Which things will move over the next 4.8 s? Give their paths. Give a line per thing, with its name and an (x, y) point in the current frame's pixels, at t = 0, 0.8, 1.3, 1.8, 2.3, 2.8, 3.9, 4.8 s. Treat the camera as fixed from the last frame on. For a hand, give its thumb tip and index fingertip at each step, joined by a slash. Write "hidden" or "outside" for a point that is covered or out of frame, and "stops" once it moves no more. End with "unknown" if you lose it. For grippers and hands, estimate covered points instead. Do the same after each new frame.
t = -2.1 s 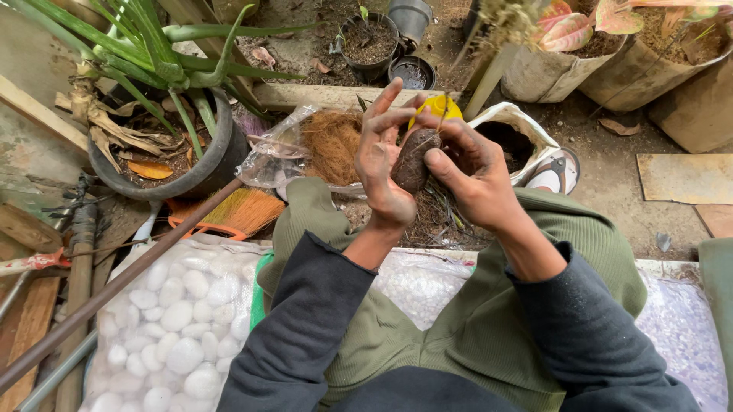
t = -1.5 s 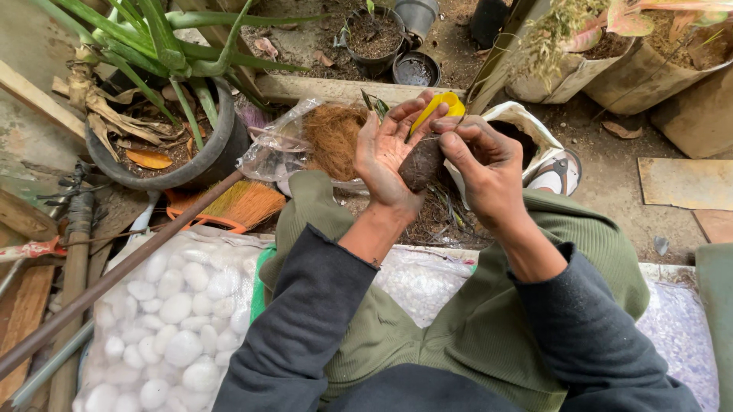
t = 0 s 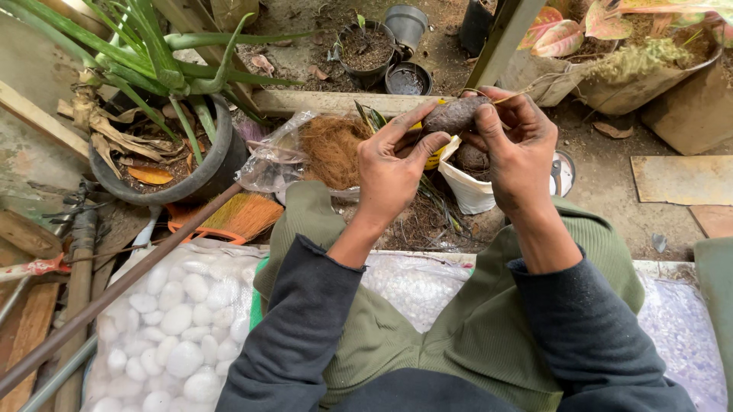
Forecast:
seedling with an oblong soil root ball: (455, 116) (452, 123) (444, 126) (460, 124) (463, 131) (466, 141) (458, 110) (448, 129)
left hand: (443, 137)/(433, 101) (450, 149)/(447, 109) (450, 147)/(436, 104) (441, 146)/(439, 115) (448, 158)/(450, 129) (441, 163)/(444, 135) (450, 149)/(421, 91) (457, 151)/(444, 96)
right hand: (482, 107)/(481, 92) (475, 111)/(467, 103) (470, 108)/(464, 98) (480, 112)/(474, 96) (479, 116)/(466, 105) (482, 128)/(469, 107) (488, 105)/(486, 86) (461, 122)/(464, 99)

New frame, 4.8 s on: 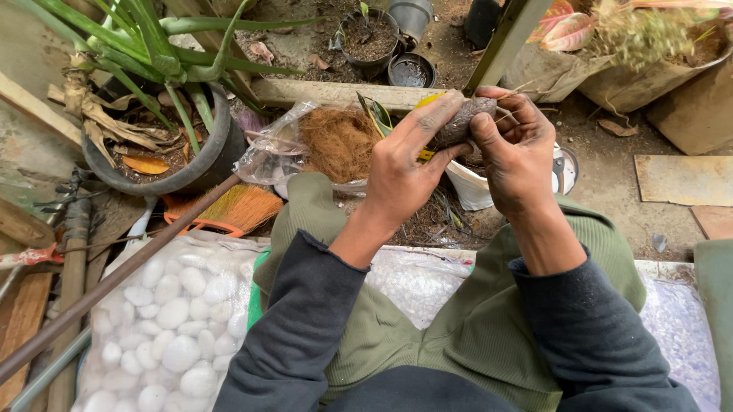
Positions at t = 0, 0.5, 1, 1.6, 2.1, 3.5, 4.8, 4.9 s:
left hand: (471, 145)/(462, 86) (435, 124)/(455, 131) (438, 121)/(453, 118) (465, 142)/(447, 87) (441, 124)/(453, 110) (462, 130)/(452, 94) (445, 126)/(445, 103) (442, 128)/(441, 101)
right hand: (476, 115)/(480, 90) (490, 119)/(496, 88) (478, 122)/(490, 93) (494, 112)/(502, 85) (493, 117)/(501, 86) (486, 109)/(487, 92) (472, 125)/(485, 77) (477, 120)/(478, 85)

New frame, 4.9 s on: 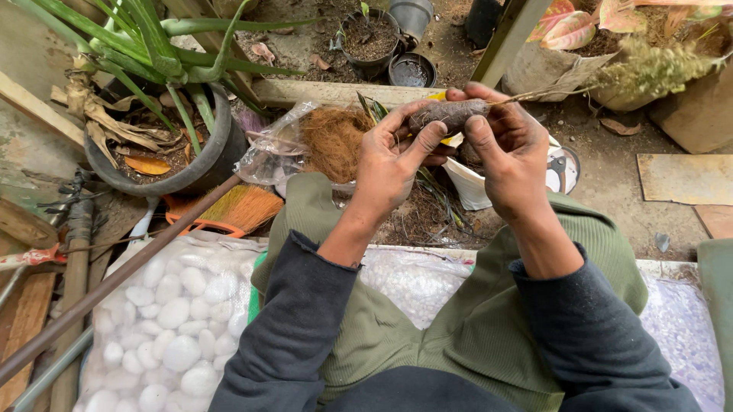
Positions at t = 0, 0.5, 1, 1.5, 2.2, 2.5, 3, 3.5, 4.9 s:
seedling with an oblong soil root ball: (448, 116) (446, 110) (452, 114) (451, 112) (450, 122) (455, 117) (455, 116) (462, 116) (473, 104)
left hand: (439, 127)/(438, 101) (446, 132)/(431, 92) (452, 141)/(438, 96) (437, 126)/(438, 99) (446, 135)/(446, 102) (453, 138)/(443, 92) (443, 127)/(445, 98) (436, 122)/(446, 118) (458, 137)/(450, 98)
right hand: (474, 119)/(475, 84) (498, 112)/(481, 79) (530, 103)/(482, 91) (506, 104)/(480, 75) (495, 108)/(478, 108) (502, 99)/(481, 95) (493, 101)/(480, 92) (489, 103)/(484, 90) (520, 88)/(502, 76)

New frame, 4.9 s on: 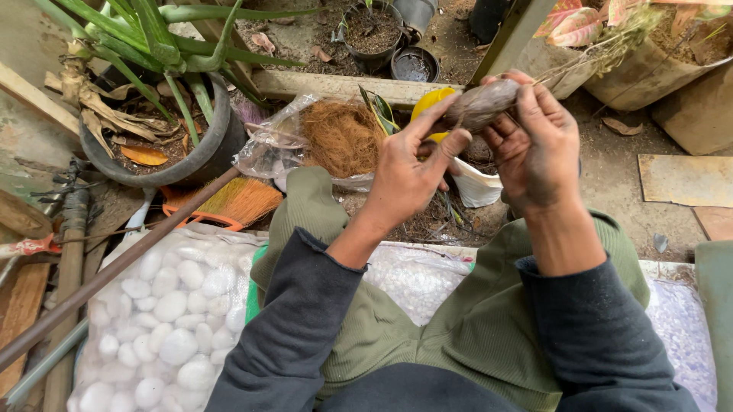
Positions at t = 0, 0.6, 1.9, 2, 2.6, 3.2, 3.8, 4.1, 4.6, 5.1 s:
seedling with an oblong soil root ball: (481, 103) (489, 118) (477, 113) (477, 113) (475, 112) (481, 106) (477, 106) (469, 112) (471, 109) (480, 103)
left hand: (466, 136)/(458, 96) (471, 154)/(472, 113) (459, 147)/(451, 105) (460, 145)/(452, 106) (449, 137)/(445, 104) (432, 116)/(436, 94) (435, 125)/(431, 94) (436, 125)/(438, 103) (433, 120)/(438, 106) (454, 135)/(445, 101)
right hand: (530, 87)/(511, 74) (525, 93)/(502, 85) (522, 100)/(497, 86) (504, 103)/(502, 76) (492, 120)/(505, 88) (499, 115)/(517, 73) (508, 108)/(510, 72) (500, 111)/(495, 79) (495, 114)/(501, 77) (502, 107)/(512, 70)

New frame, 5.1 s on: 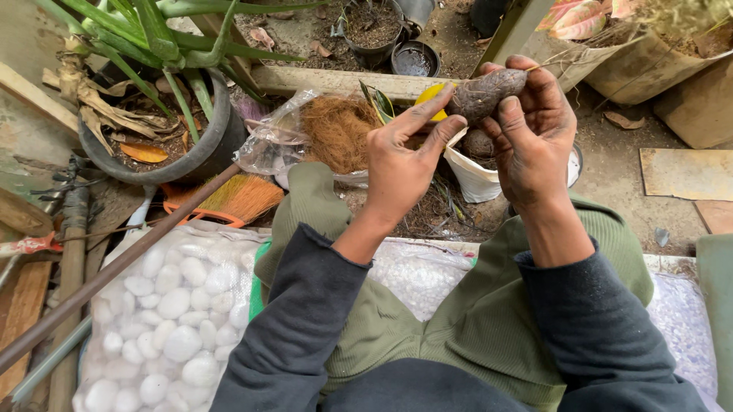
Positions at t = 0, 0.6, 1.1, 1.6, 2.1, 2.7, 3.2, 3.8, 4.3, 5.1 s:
seedling with an oblong soil root ball: (484, 94) (458, 107) (443, 112) (455, 111) (459, 121) (442, 130) (447, 130) (432, 100) (424, 111) (423, 107)
left hand: (458, 127)/(449, 92) (453, 137)/(433, 105) (438, 140)/(415, 105) (444, 138)/(438, 89) (455, 142)/(449, 91) (466, 149)/(438, 122) (447, 104)/(460, 152) (421, 49)/(445, 103) (414, 53)/(451, 93) (419, 43)/(453, 83)
right hand: (507, 98)/(517, 60) (486, 115)/(483, 72) (476, 103)/(459, 78) (478, 106)/(464, 93) (487, 103)/(464, 102) (466, 108)/(458, 105) (468, 99)/(445, 94) (444, 65)/(437, 67) (430, 86)/(422, 86) (435, 78)/(423, 86)

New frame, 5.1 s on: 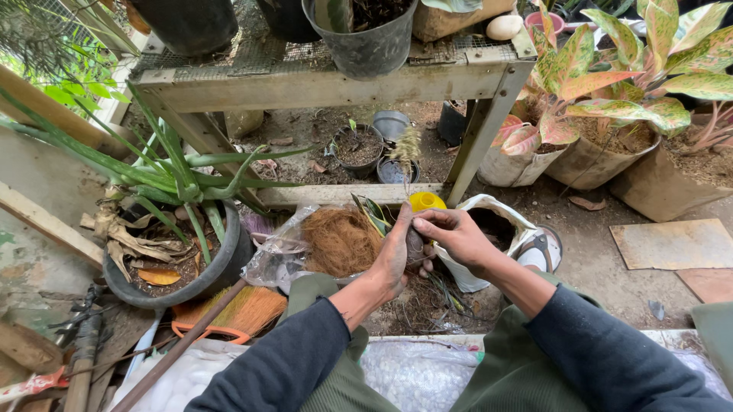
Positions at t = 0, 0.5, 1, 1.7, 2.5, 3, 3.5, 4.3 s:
left hand: (404, 205)/(434, 225) (390, 202)/(433, 225) (385, 205)/(422, 245) (400, 212)/(430, 250) (393, 207)/(429, 251) (395, 215)/(434, 237) (393, 210)/(431, 230) (388, 211)/(425, 239)
right hand: (419, 225)/(411, 228) (415, 232)/(402, 229) (415, 230)/(402, 227) (420, 224)/(417, 222) (415, 233)/(407, 224) stops

